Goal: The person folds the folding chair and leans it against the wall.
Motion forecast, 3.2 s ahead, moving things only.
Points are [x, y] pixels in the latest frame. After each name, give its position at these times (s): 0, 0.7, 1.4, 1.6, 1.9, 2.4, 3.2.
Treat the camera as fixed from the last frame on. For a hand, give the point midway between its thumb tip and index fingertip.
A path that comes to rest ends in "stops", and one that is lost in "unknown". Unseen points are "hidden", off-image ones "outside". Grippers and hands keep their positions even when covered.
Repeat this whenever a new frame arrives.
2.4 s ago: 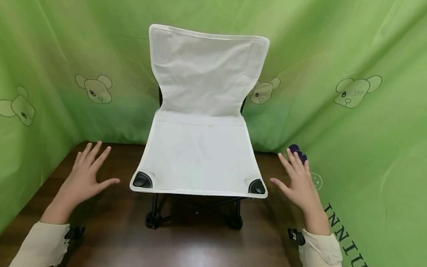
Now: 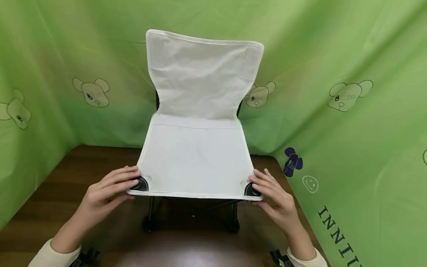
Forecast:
left hand: [147, 191] [151, 192] [153, 187] [155, 187] [156, 188] [160, 184] unknown

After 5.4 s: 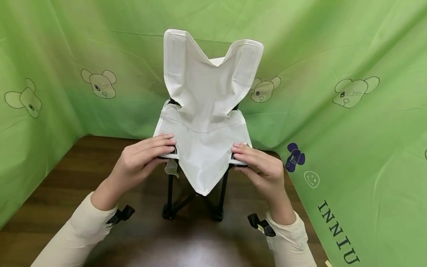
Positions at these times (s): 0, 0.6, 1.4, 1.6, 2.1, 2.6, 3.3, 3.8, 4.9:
left hand: [182, 154] [190, 151] [196, 148] [198, 147] [202, 145] [207, 144] [213, 145] [218, 140] [214, 138]
right hand: [247, 163] [247, 158] [241, 154] [241, 153] [239, 151] [239, 148] [238, 146] [233, 141] [236, 137]

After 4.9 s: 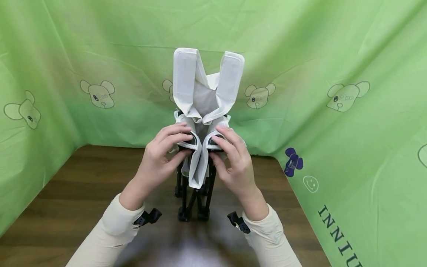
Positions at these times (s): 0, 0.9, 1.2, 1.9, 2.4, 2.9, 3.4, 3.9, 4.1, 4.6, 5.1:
left hand: [202, 145] [181, 148] [179, 151] [179, 163] [181, 179] [186, 186] [190, 190] [195, 192] stops
right hand: [224, 144] [247, 146] [250, 150] [248, 161] [239, 168] [231, 176] [226, 184] [223, 189] [222, 192] stops

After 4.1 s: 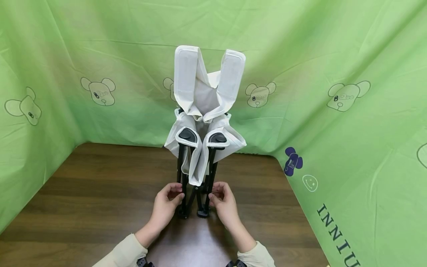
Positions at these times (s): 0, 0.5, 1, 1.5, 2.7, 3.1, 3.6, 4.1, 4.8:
white folding chair with black legs: [202, 131] [202, 131] [201, 129] [203, 128] [202, 121] [201, 122] [202, 119] stops
left hand: [195, 190] [195, 190] [195, 187] [197, 187] [198, 178] [199, 178] [199, 172] stops
right hand: [222, 190] [221, 191] [220, 190] [219, 189] [219, 178] [219, 179] [219, 173] stops

